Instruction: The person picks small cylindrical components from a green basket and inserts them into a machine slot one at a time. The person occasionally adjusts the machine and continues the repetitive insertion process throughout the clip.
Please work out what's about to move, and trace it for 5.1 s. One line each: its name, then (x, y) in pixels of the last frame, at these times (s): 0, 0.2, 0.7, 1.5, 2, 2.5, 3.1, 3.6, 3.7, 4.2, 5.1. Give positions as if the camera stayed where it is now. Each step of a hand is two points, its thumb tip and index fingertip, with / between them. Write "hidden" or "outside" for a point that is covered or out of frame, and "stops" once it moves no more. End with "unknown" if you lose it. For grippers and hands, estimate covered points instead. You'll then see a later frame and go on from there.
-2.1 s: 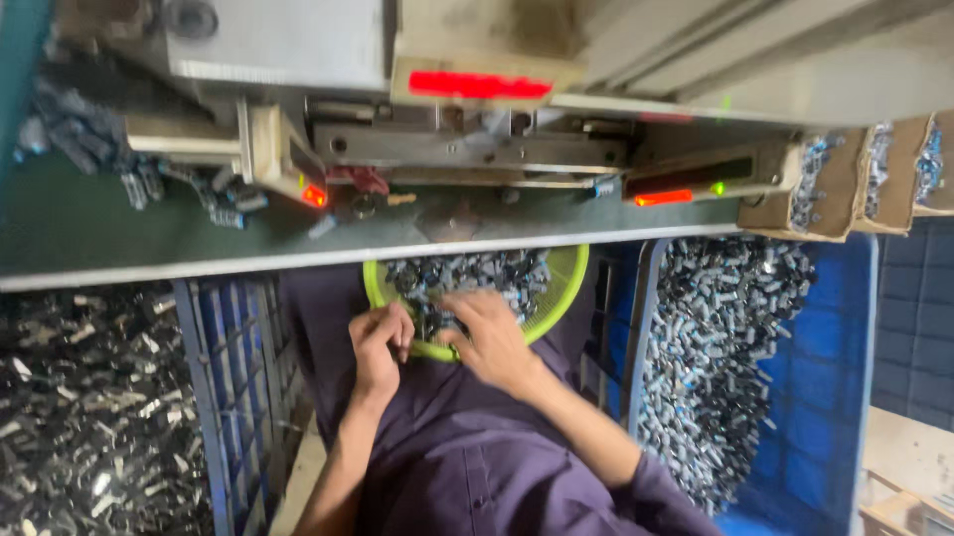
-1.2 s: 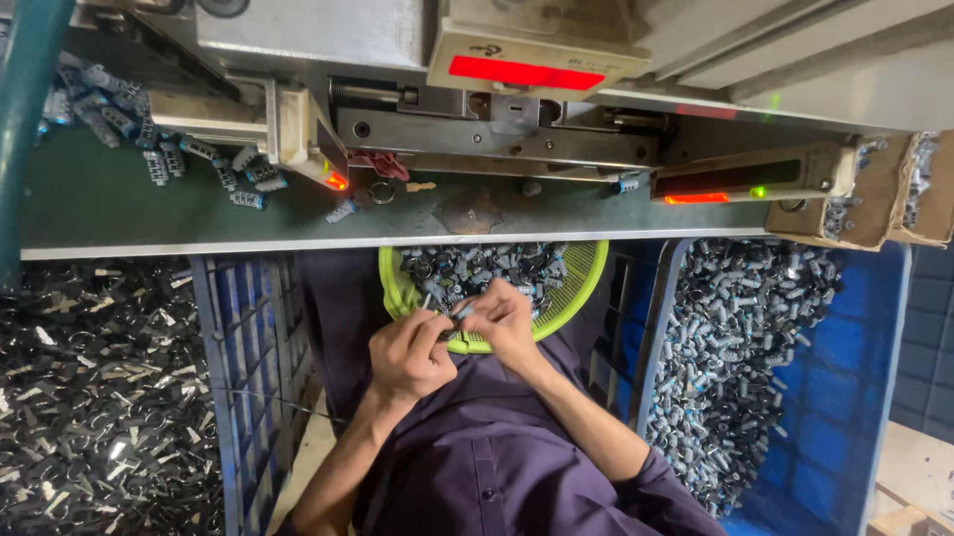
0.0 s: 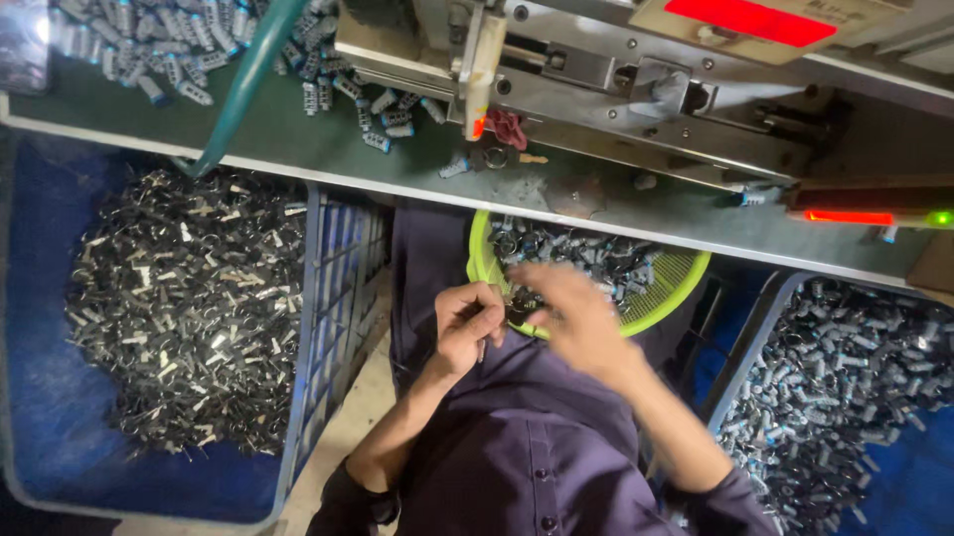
grey and blue lock cylinder: hidden (534, 310) (534, 299) (711, 205) (674, 96) (656, 103) hidden hidden hidden hidden hidden
grey and blue lock cylinder: hidden hidden hidden hidden hidden hidden (529, 311) (529, 313) (537, 310) (686, 145) hidden
bunch of black-headed keys: (480, 314) (489, 320) (503, 308) (505, 307) (499, 307) (497, 310) (498, 305) (489, 313) (488, 318) (481, 370) hidden
left hand: (495, 308)/(495, 322) (513, 319)/(506, 328) (540, 306)/(535, 293) (494, 313)/(485, 320) (494, 305)/(485, 312) (493, 307)/(485, 314) (504, 316)/(494, 310) (520, 313)/(516, 308) (511, 321)/(507, 316) (493, 384)/(494, 372) (533, 253)/(548, 229)
right hand: (527, 317)/(522, 278) (529, 318)/(538, 288) (536, 310)/(545, 295) (712, 199)/(752, 208) (704, 96)/(702, 92) (690, 110)/(681, 95) (532, 301)/(536, 292) (518, 317)/(555, 311) (541, 301)/(573, 299) (677, 166)/(702, 162) (592, 290)/(591, 291)

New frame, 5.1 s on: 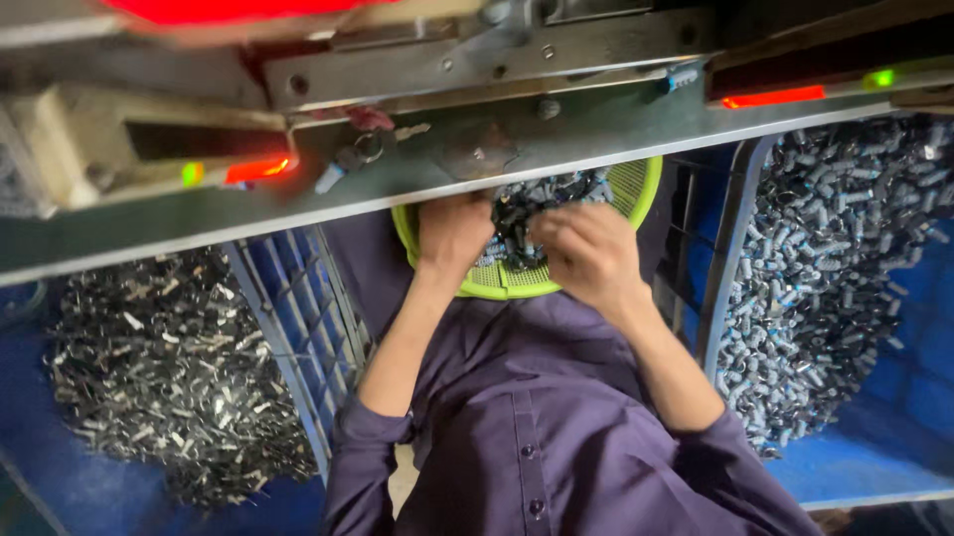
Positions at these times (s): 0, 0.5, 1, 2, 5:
grey and blue lock cylinder: hidden (490, 248) (517, 263) (510, 289) hidden
left hand: (480, 203)/(486, 171) (476, 244)/(468, 230) (489, 278)/(485, 266) (491, 305)/(487, 303) (474, 248)/(465, 228)
right hand: (540, 233)/(538, 237) (507, 254)/(508, 234) (524, 271)/(512, 256) (521, 275)/(525, 279) (436, 84)/(435, 19)

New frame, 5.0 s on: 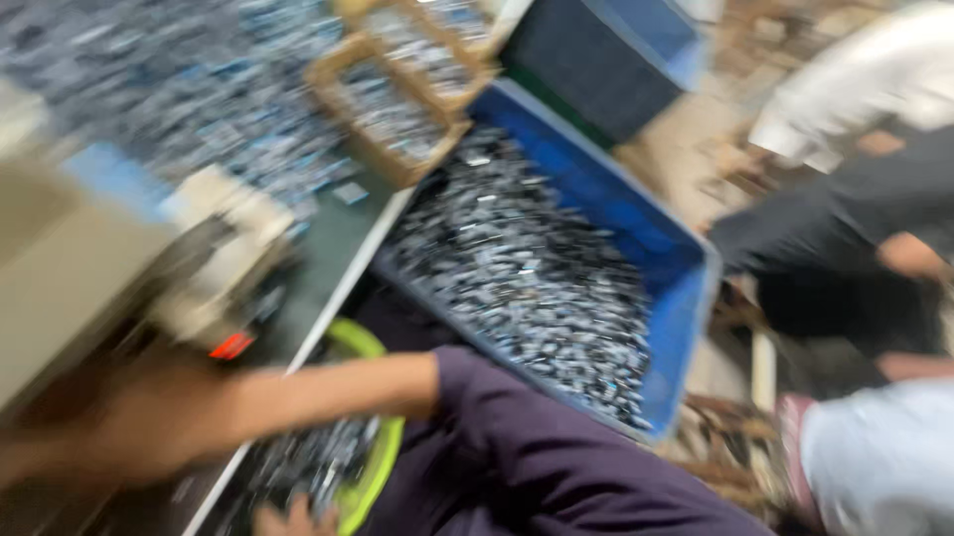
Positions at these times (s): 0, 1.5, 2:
grey and blue lock cylinder: hidden (338, 439) (317, 494)
left hand: (316, 502)/(292, 499) (315, 534)/outside outside/(278, 525)
right hand: (92, 483)/(23, 460) (340, 436)/(334, 424) (336, 483)/(331, 459)

